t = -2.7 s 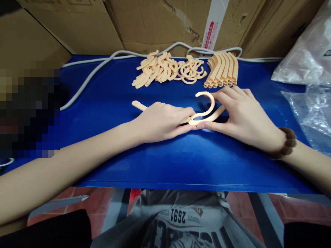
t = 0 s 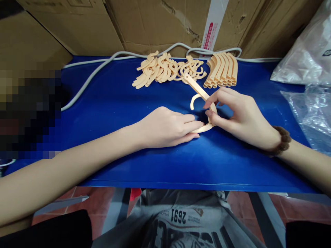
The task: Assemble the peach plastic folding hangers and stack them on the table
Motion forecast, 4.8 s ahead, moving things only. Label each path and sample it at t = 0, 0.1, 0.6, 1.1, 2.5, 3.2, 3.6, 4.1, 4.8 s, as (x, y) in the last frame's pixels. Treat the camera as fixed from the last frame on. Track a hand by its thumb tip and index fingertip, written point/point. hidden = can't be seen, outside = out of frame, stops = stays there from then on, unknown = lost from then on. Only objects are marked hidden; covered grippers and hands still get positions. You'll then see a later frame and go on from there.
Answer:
left hand: (199, 132)/(199, 125) (199, 131)/(200, 126) (201, 129)/(199, 124) (195, 120)/(191, 115) (192, 117)/(191, 116) (168, 79)/(165, 80) (129, 52)/(126, 66) (136, 60)/(131, 72) (139, 68)/(136, 71)
right hand: (209, 113)/(203, 111) (209, 114)/(203, 112) (214, 111)/(204, 108) (220, 104)/(208, 105) (220, 103)/(207, 105) (219, 99)/(212, 102) (214, 104)/(209, 105) (211, 108)/(206, 106) (211, 110)/(207, 106)

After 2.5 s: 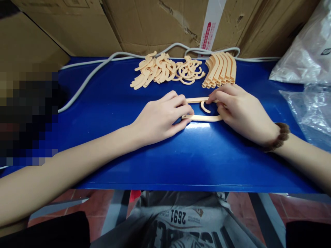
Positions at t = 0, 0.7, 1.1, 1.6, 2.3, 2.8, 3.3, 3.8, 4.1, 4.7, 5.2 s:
peach folding hanger body with hook: (206, 109) (208, 108) (208, 108) (208, 108) (208, 108) (208, 108) (208, 108) (208, 108) (208, 108) (207, 108) (227, 100)
peach notched hanger end piece: hidden hidden (148, 61) (148, 61) (147, 59) (166, 34) (188, 89) (194, 116) (193, 121) (183, 107) (181, 109)
left hand: (191, 117)/(189, 116) (166, 79)/(163, 80) (127, 52)/(124, 66) (134, 60)/(129, 72) (137, 68)/(134, 72) (125, 28)/(130, 32) (157, 71)/(163, 72) (190, 119)/(193, 110) (195, 140)/(191, 115) (183, 109)/(174, 109) (180, 109)/(177, 109)
right hand: (219, 103)/(206, 105) (217, 99)/(210, 102) (212, 104)/(207, 105) (210, 108)/(205, 106) (210, 110)/(206, 106) (213, 102)/(211, 77) (211, 105)/(204, 101) (205, 116)/(208, 117) (200, 121)/(206, 121) (202, 120)/(202, 116) (203, 122)/(204, 121)

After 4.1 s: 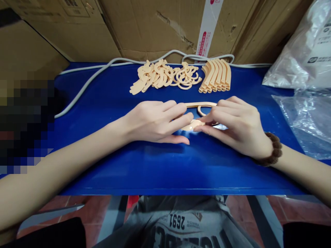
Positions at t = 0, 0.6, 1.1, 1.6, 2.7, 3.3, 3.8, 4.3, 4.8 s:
peach folding hanger body with hook: (204, 112) (203, 112) (221, 105) (245, 110) (224, 113) (220, 109) (220, 105) (220, 101) (221, 105)
peach notched hanger end piece: (189, 125) (179, 112) (178, 114) (178, 113) (178, 113) (180, 114) (182, 115) (181, 120) (182, 120)
left hand: (192, 144)/(187, 119) (180, 114)/(171, 113) (177, 114)/(174, 113) (177, 115)/(173, 113) (179, 115)/(174, 112) (179, 115)/(174, 115) (178, 117)/(174, 122) (178, 120)/(172, 126) (184, 124)/(175, 121)
right hand: (196, 125)/(202, 125) (198, 124)/(199, 120) (199, 126)/(200, 124) (199, 130)/(204, 132) (200, 136)/(206, 137) (199, 130)/(202, 131) (200, 124)/(199, 120) (199, 125)/(196, 118) (197, 127)/(191, 120)

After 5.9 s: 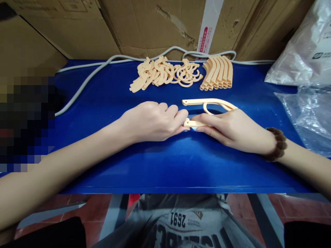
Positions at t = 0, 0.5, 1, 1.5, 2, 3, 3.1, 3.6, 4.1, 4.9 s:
peach folding hanger body with hook: (214, 109) (221, 103) (220, 104) (217, 106) (222, 99) (220, 102) (219, 103) (214, 107) (214, 108) (216, 105)
right hand: (199, 128)/(189, 122) (200, 126)/(194, 121) (200, 125)/(191, 120) (197, 125)/(191, 120) (201, 118)/(192, 110) (199, 125)/(188, 114) (198, 126)/(187, 115) (197, 127)/(186, 120) (196, 127)/(183, 120) (197, 127)/(186, 118)

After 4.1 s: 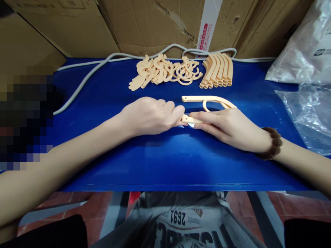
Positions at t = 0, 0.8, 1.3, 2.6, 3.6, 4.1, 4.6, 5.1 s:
peach folding hanger body with hook: (213, 106) (216, 103) (218, 101) (218, 103) (218, 101) (205, 95) (206, 109) (210, 105)
peach notched hanger end piece: (181, 117) (180, 119) (180, 119) (180, 117) (180, 116) (174, 109) (174, 128) (181, 110)
left hand: (184, 119)/(165, 116) (187, 123)/(168, 119) (185, 119)/(169, 118) (185, 117)/(171, 117) (185, 115)/(174, 114) (178, 108)/(172, 105) (178, 126)/(174, 124) (178, 112)/(181, 116)
right hand: (195, 125)/(183, 118) (196, 125)/(185, 116) (196, 123)/(185, 113) (196, 120)/(189, 114) (198, 120)/(194, 114) (213, 93)/(212, 95) (209, 102)/(204, 105) (213, 100)/(205, 100)

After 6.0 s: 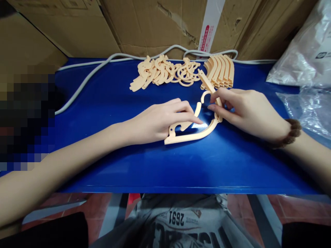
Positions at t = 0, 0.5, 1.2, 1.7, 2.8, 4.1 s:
peach folding hanger body with hook: (209, 110) (210, 112) (207, 112) (201, 116) (181, 121) (168, 113)
peach notched hanger end piece: (186, 124) (191, 123) (183, 127) (185, 112) (181, 107) (180, 98)
left hand: (176, 118)/(201, 124) (180, 127)/(198, 129) (185, 130)/(202, 125) (175, 110)/(189, 101) (181, 112)/(187, 104) (170, 96)/(176, 92)
right hand: (212, 107)/(211, 106) (209, 109)/(211, 110) (208, 111)/(210, 112) (204, 116)/(205, 116) (198, 128)/(190, 123) (202, 120)/(200, 119)

